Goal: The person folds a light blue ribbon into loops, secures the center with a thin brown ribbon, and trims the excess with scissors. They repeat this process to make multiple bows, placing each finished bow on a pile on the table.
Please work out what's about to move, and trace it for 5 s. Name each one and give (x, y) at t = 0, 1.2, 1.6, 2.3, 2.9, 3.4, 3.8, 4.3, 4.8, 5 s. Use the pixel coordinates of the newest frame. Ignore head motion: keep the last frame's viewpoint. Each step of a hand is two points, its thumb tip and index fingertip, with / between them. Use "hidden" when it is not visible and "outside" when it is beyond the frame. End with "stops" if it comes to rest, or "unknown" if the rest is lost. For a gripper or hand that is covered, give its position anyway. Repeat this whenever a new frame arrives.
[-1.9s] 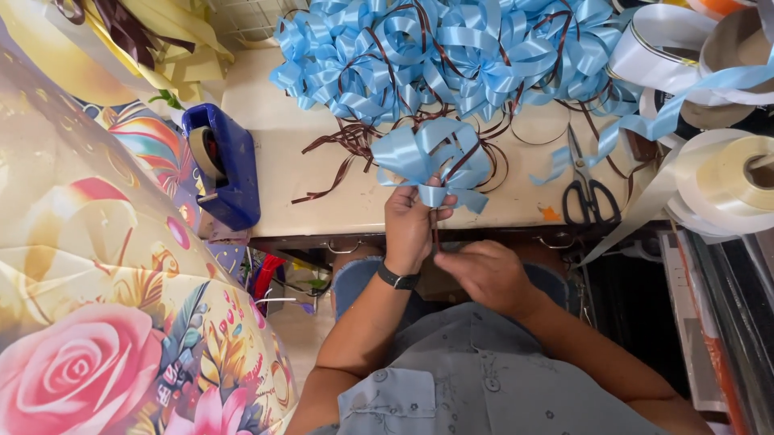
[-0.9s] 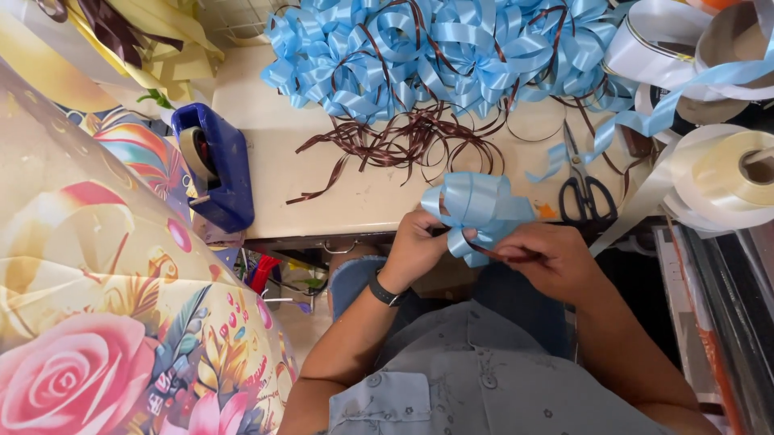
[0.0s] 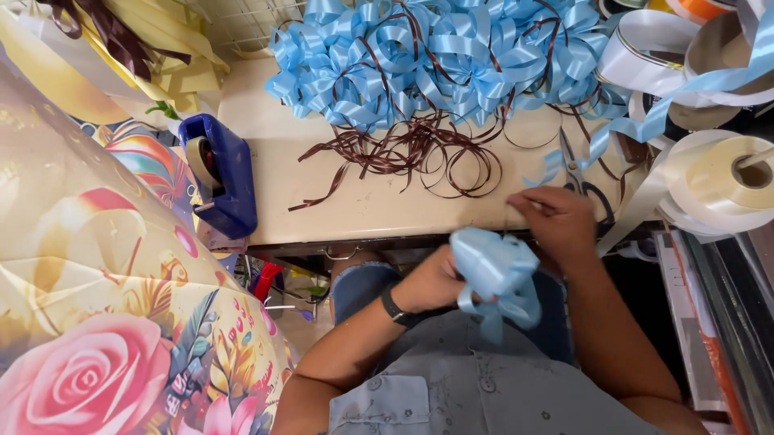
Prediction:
light blue ribbon bow: (496, 278) (501, 305) (482, 272) (530, 330) (515, 290) (494, 260) (478, 251) (489, 257) (502, 279) (499, 295)
thin brown ribbon tie: (508, 217) (461, 229) (510, 220) (517, 234) hidden hidden hidden hidden hidden hidden
left hand: (497, 298)/(501, 280) (486, 287)/(477, 298) (453, 264)/(460, 266) (495, 313)/(510, 305) (480, 268)/(502, 263) (480, 259)/(486, 255) (476, 247)/(483, 230) (481, 244)/(493, 233) (472, 256)/(488, 255) (476, 268)/(490, 271)
right hand: (509, 197)/(514, 196) (433, 243)/(428, 258) (525, 177)/(508, 193) (520, 156)/(513, 173) (487, 244)/(469, 237) (496, 236)/(487, 238) (483, 226)/(476, 221) (486, 231)/(482, 229) (476, 235)/(474, 236) (478, 250)/(478, 250)

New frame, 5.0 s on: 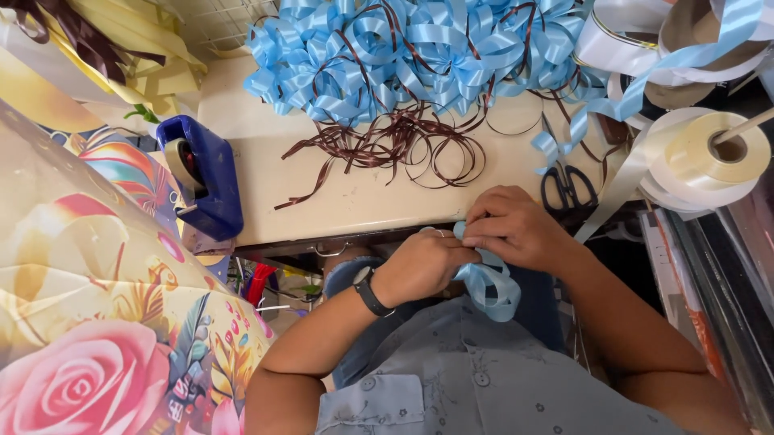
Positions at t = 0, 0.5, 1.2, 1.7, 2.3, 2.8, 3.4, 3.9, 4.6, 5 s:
light blue ribbon bow: (487, 280) (465, 285) (466, 269) (463, 274) (465, 271) (470, 272) (471, 277) (471, 273) (465, 261) (458, 274)
thin brown ribbon tie: hidden hidden (446, 225) (429, 229) (428, 222) (448, 222) (450, 232) (448, 227) (451, 225) (498, 266)
left hand: (463, 255)/(478, 257) (444, 256)/(456, 263) (445, 251)/(458, 250) (449, 249)/(451, 254) (447, 244)/(454, 251) (449, 249)/(458, 253) (452, 252)/(461, 258) (453, 247)/(457, 254) (435, 238)/(456, 239) (436, 250)/(448, 242)
right hand: (464, 237)/(464, 237) (457, 241)/(475, 235) (455, 227)/(445, 225) (439, 232)/(432, 226) (456, 221)/(454, 235) (457, 229)/(459, 246) (457, 228)/(448, 231) (457, 234)/(450, 233) (508, 217)/(499, 232) (590, 215)/(577, 254)

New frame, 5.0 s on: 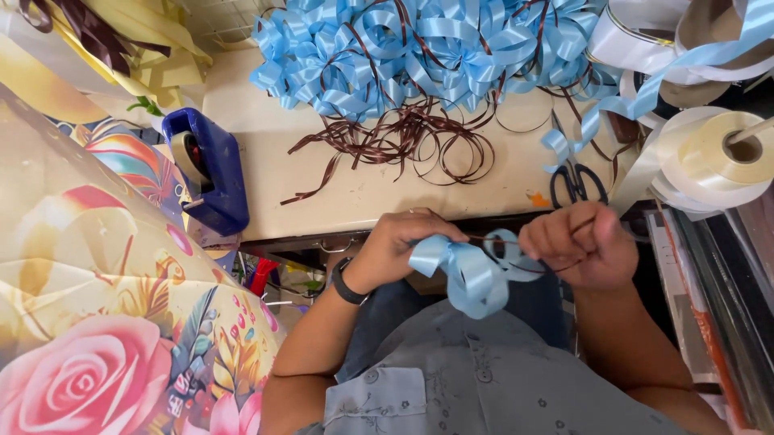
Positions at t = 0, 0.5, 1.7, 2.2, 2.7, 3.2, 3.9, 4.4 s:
light blue ribbon bow: (472, 271) (492, 281) (483, 288) (474, 286) (459, 276) (451, 277) (464, 200) (493, 239)
thin brown ribbon tie: (514, 262) (475, 237) (448, 220) hidden hidden hidden (453, 225) hidden
left hand: (449, 245)/(462, 238) (459, 253)/(478, 252) (461, 244)/(452, 203) (459, 251)/(452, 257) (441, 222)/(443, 239) (415, 218)/(420, 241) (433, 210)/(448, 213) (470, 248)/(471, 250)
right hand: (611, 212)/(594, 251) (475, 258)/(475, 249) (479, 273)/(465, 267) (476, 277)/(460, 261) (470, 280)/(454, 253) (467, 284)/(452, 246) (445, 259)/(434, 257) (470, 229)/(452, 222)

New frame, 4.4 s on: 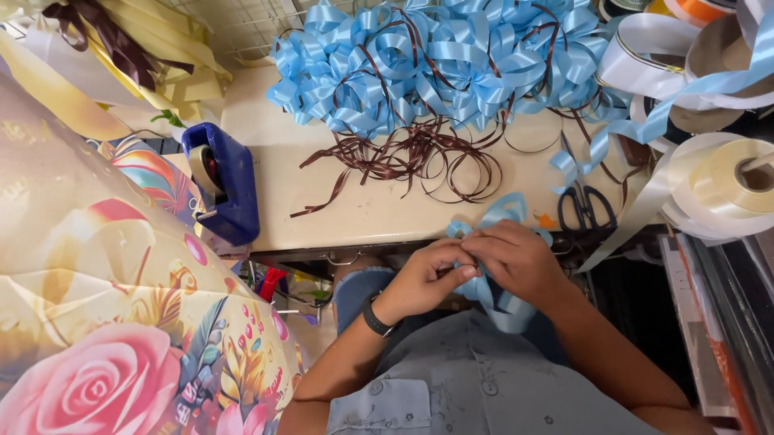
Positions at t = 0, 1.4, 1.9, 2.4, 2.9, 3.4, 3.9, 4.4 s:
light blue ribbon bow: (498, 260) (484, 236) (428, 232) (404, 200) (379, 84) (408, 143) (391, 25) (395, 17)
thin brown ribbon tie: hidden (475, 248) (462, 239) (456, 210) (375, 64) hidden hidden hidden
long light blue ribbon: (635, 130) (635, 130) (635, 130) (635, 130) (635, 130) (637, 98) (591, 163) (558, 215)
left hand: (476, 268)/(477, 270) (441, 234)/(450, 243) (343, 209)/(355, 218) (379, 147)/(384, 163) (381, 89)/(361, 71) (401, 153)/(388, 102) (370, 57)/(364, 50) (518, 225)/(546, 202)
right hand: (475, 249)/(457, 242) (527, 248)/(520, 273) (564, 259)/(562, 270) (532, 264)/(518, 252) (586, 211)/(589, 177) (622, 121)/(623, 107) (558, 188)/(540, 193) (534, 248)/(510, 239)

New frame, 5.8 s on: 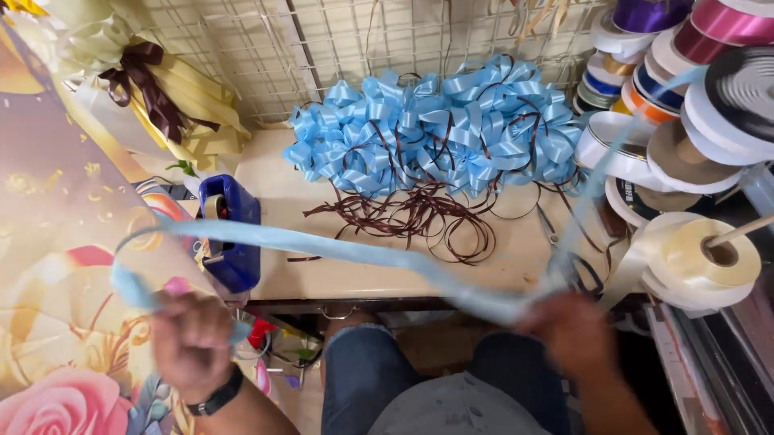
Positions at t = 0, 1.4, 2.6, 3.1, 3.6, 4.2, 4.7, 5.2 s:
long light blue ribbon: (363, 255) (497, 281) (471, 298) (461, 303) (477, 308) (466, 284) (423, 284) (456, 283)
blue ribbon spool with black checkered label: (743, 103) (695, 145) stops
left hand: (161, 317)/(180, 309) (445, 262)/(461, 256) (466, 292)/(465, 283) (460, 291)/(462, 285) (474, 305)/(471, 304) (465, 275)/(462, 274) (415, 271)/(414, 270) (432, 264)/(435, 259)
right hand: (527, 325)/(538, 315) (533, 301)/(522, 322) (480, 297)/(488, 270) (478, 297)/(476, 278) (482, 299)/(490, 289) (486, 291)/(487, 279) (596, 384)/(551, 371) (493, 294)/(475, 325)

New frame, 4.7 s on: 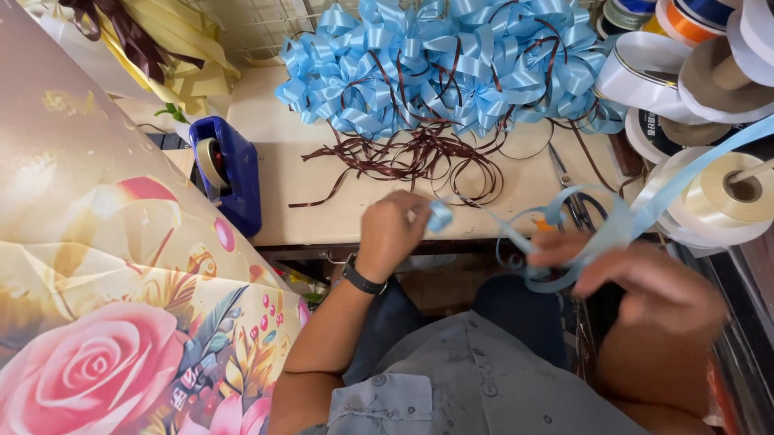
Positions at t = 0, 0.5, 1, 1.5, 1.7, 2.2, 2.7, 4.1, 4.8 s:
long light blue ribbon: (440, 217) (474, 215) (450, 214) (458, 218) (463, 221) (470, 240) (396, 202) (463, 217) (447, 217)
left hand: (428, 209)/(427, 208) (447, 199)/(450, 193) (462, 216)/(460, 215) (466, 222)/(463, 222) (472, 226)/(469, 225) (469, 240)/(471, 234) (407, 197)/(413, 200) (460, 224)/(461, 219) (453, 222)/(452, 214)
right hand: (623, 309)/(575, 298) (513, 226)/(492, 259) (473, 216)/(472, 197) (473, 224)/(475, 215) (476, 219)/(477, 210) (475, 238)/(480, 227) (482, 248)/(478, 244) (474, 209)/(494, 195) (468, 219)/(465, 206)

